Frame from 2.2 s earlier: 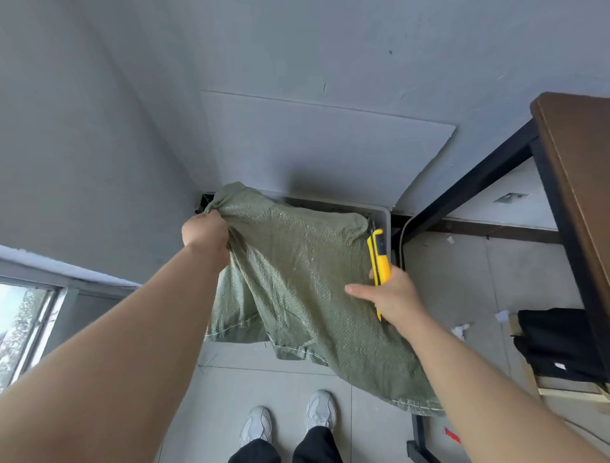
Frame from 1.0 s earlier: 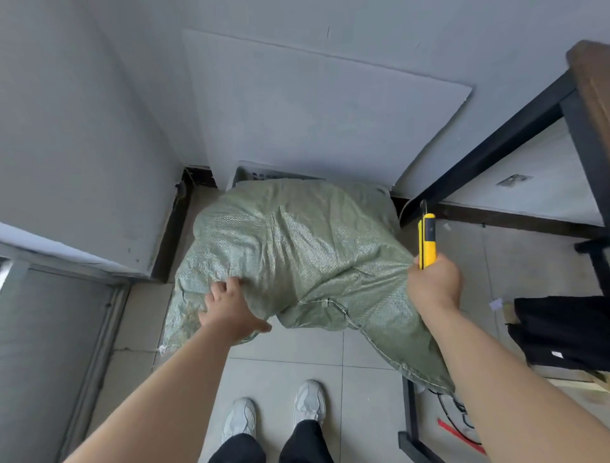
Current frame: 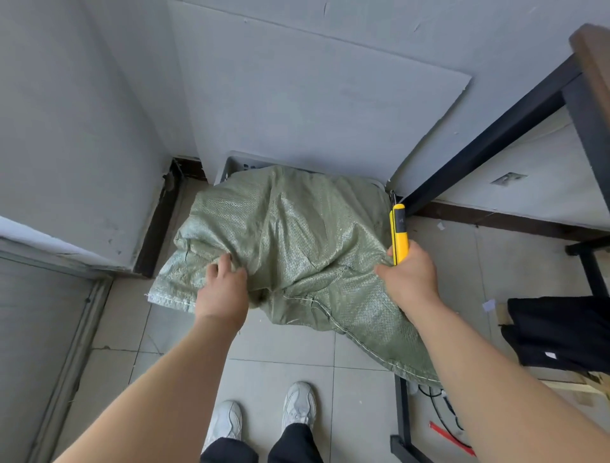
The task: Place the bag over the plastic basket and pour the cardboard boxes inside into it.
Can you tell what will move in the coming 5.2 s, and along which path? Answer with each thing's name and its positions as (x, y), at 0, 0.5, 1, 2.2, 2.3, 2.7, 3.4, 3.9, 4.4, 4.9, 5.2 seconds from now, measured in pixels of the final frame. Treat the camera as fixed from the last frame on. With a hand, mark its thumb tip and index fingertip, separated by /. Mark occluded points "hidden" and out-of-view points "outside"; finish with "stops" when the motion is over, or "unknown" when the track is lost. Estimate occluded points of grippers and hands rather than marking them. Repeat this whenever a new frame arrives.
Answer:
green woven sack: (295, 253) (344, 194) (368, 162) (485, 37) outside (533, 0) hidden hidden hidden hidden hidden
yellow and black utility knife: (399, 237) (511, 131) (567, 52) outside outside outside hidden hidden hidden hidden hidden
left hand: (230, 290)/(238, 279) (168, 139)/(163, 137) (144, 32)/(185, 38) unknown
right hand: (378, 262)/(387, 252) (475, 174)/(484, 163) (529, 110)/(540, 95) outside outside outside unknown

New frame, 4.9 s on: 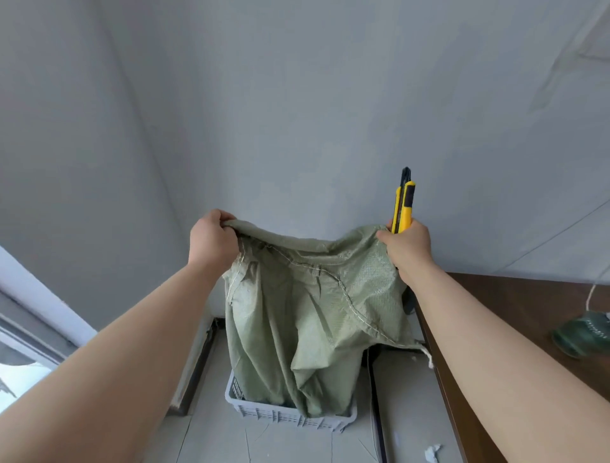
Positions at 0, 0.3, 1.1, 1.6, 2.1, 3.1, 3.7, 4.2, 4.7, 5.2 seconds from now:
green woven sack: (307, 313) (305, 299) (307, 284) (310, 275) (304, 274) (304, 239) (292, 254) (294, 272) (281, 282) (230, 327)
yellow and black utility knife: (403, 209) (410, 184) (432, 147) (453, 118) (454, 108) (476, 31) (484, 31) (458, 77) (453, 99) (447, 132)
left hand: (219, 232)/(233, 220) (213, 207)/(226, 191) (210, 165)/(223, 149) (194, 135)/(206, 118) (185, 148)/(216, 134) (202, 55)/(219, 83) (197, 46)/(202, 95) (196, 101)/(198, 143) (180, 113)/(183, 155) (96, 137)/(87, 148)
right hand: (379, 232)/(386, 227) (382, 209)/(391, 204) (397, 174)/(409, 168) (412, 150)/(429, 139) (413, 140)/(429, 130) (422, 77)/(444, 63) (424, 79)/(447, 63) (406, 119)/(428, 107) (402, 138)/(422, 126) (376, 171)/(404, 162)

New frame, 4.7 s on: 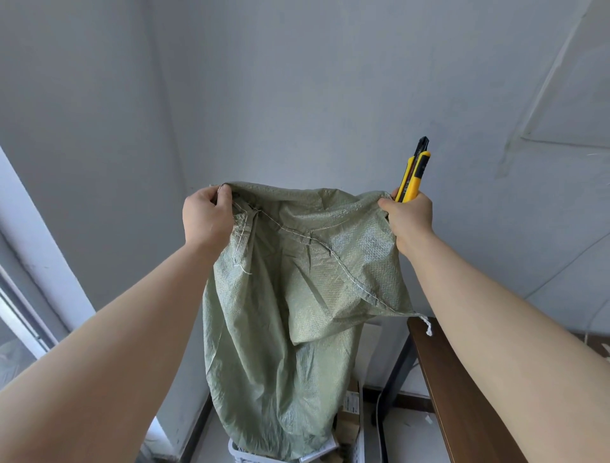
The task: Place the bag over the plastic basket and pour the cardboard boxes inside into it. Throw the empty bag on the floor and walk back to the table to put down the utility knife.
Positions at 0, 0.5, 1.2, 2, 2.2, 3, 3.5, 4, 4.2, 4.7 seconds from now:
green woven sack: (289, 310) (249, 340) (146, 422) outside outside outside outside outside outside outside
yellow and black utility knife: (413, 178) (401, 202) (351, 251) (327, 412) (318, 449) outside outside outside outside (336, 388)
small cardboard box with white label: hidden hidden hidden hidden hidden outside outside outside outside (327, 399)
left hand: (224, 187)/(223, 214) (175, 204)/(168, 211) (4, 230)/outside (247, 447)/(225, 399) outside/(264, 425) outside outside outside outside (270, 447)/(279, 427)
right hand: (380, 203)/(393, 196) (357, 227)/(374, 222) (301, 278)/(318, 276) (303, 435)/(311, 430) (297, 462)/(303, 456) outside outside outside outside (319, 397)/(334, 396)

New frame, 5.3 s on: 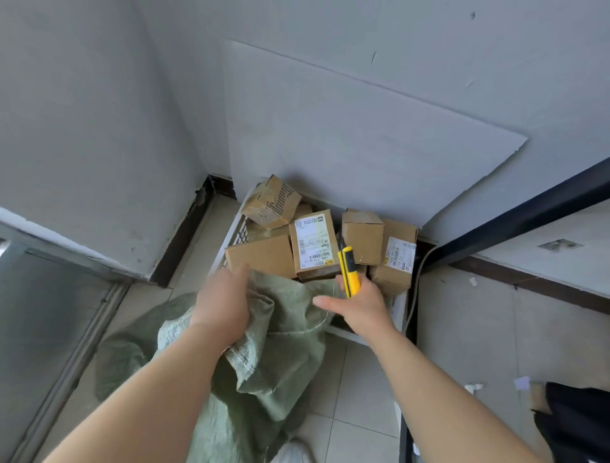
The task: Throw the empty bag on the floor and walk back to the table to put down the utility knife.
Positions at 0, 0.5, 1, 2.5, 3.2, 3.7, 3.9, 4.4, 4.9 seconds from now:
green woven sack: (243, 368) (150, 440) outside hidden hidden hidden hidden hidden hidden
yellow and black utility knife: (349, 271) (231, 295) hidden hidden hidden hidden hidden hidden hidden
left hand: (229, 293)/(243, 257) (89, 352)/(107, 298) unknown
right hand: (312, 298)/(335, 280) (198, 335)/(218, 322) unknown

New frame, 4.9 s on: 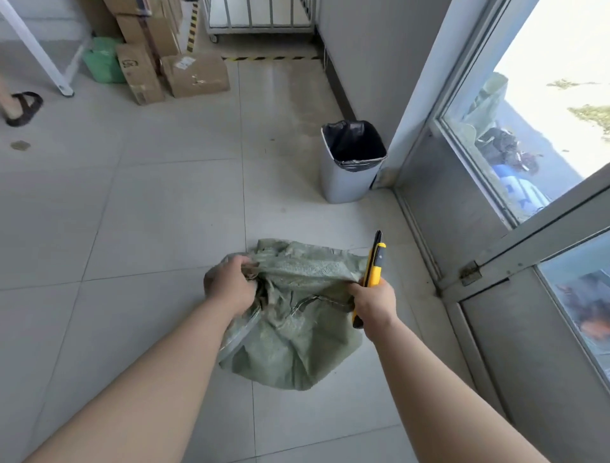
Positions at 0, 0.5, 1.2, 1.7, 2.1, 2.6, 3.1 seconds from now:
green woven sack: (291, 313) (308, 307) (308, 307) hidden hidden hidden hidden
yellow and black utility knife: (372, 275) (412, 280) hidden hidden hidden hidden hidden
left hand: (249, 282)/(250, 258) (306, 264)/(310, 256) unknown
right hand: (354, 289)/(361, 289) (391, 289)/(398, 294) unknown

